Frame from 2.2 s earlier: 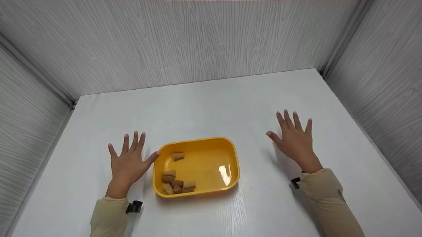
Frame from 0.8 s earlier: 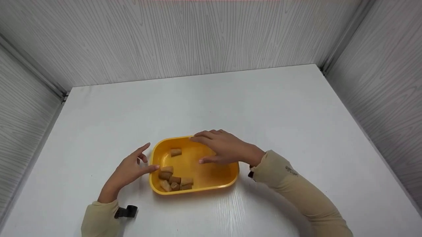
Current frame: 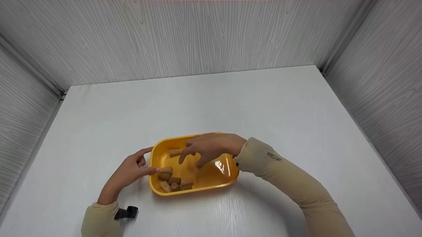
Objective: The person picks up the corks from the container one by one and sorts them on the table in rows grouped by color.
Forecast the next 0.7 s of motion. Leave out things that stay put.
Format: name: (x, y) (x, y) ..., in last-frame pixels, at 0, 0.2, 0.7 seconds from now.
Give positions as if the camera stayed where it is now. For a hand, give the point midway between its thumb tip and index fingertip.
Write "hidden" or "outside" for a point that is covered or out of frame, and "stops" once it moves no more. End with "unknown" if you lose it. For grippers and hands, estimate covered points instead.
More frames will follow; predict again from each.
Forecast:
right hand: (187, 164) (186, 165) (186, 178)

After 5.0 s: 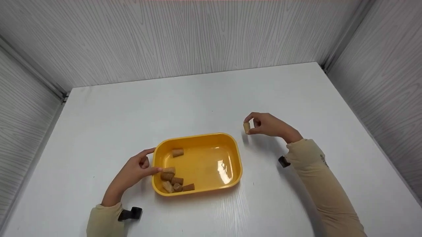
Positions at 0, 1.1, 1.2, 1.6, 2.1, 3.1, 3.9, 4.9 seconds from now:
dark brown cork: (177, 188) (177, 188) (177, 188) (177, 188) (177, 188) (177, 188) (178, 187) (184, 166)
right hand: (243, 126) (245, 126) (246, 122) (229, 121) (195, 130) (178, 169) (176, 181) (182, 161)

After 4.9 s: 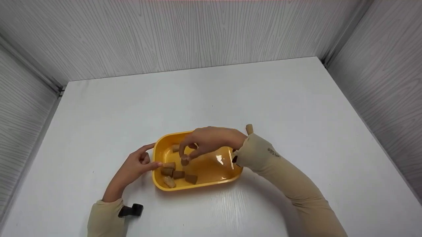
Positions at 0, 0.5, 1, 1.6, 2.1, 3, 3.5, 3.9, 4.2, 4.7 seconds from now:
dark brown cork: (185, 161) (209, 141) (241, 134) (258, 146) (256, 149) (255, 153) stops
right hand: (183, 156) (207, 134) (242, 130) (256, 143) (255, 146) (256, 150) (252, 139) (230, 134) (211, 135) (192, 145)

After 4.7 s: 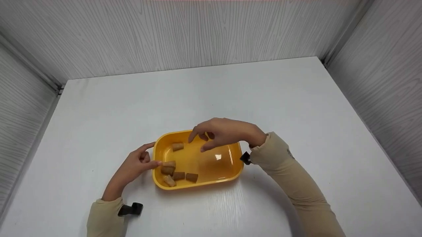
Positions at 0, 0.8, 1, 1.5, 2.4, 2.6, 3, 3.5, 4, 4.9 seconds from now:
dark brown cork: (192, 177) (192, 177) (192, 177) (191, 178) (197, 149) (206, 141) (234, 133) (261, 138) (271, 144) (272, 147)
right hand: (193, 144) (189, 165) (190, 167) (191, 171) (196, 144) (206, 137) (234, 131) (260, 135) (272, 141) (270, 143)

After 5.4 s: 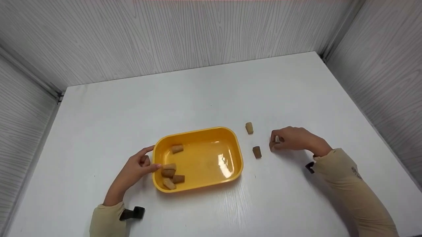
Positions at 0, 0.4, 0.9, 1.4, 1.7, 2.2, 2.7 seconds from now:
right hand: (271, 144) (273, 142) (271, 145) (271, 148) (269, 148) (253, 133) (219, 130)

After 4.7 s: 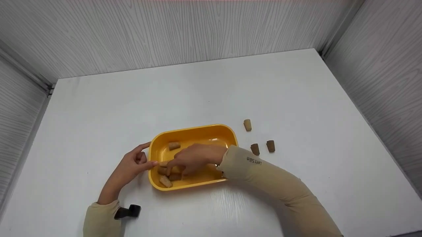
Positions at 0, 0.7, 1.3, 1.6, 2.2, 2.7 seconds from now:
dark brown cork: (175, 176) (175, 176) (179, 175) (180, 162) (208, 135) (243, 127)
right hand: (174, 171) (171, 169) (176, 170) (179, 159) (208, 132) (243, 125)

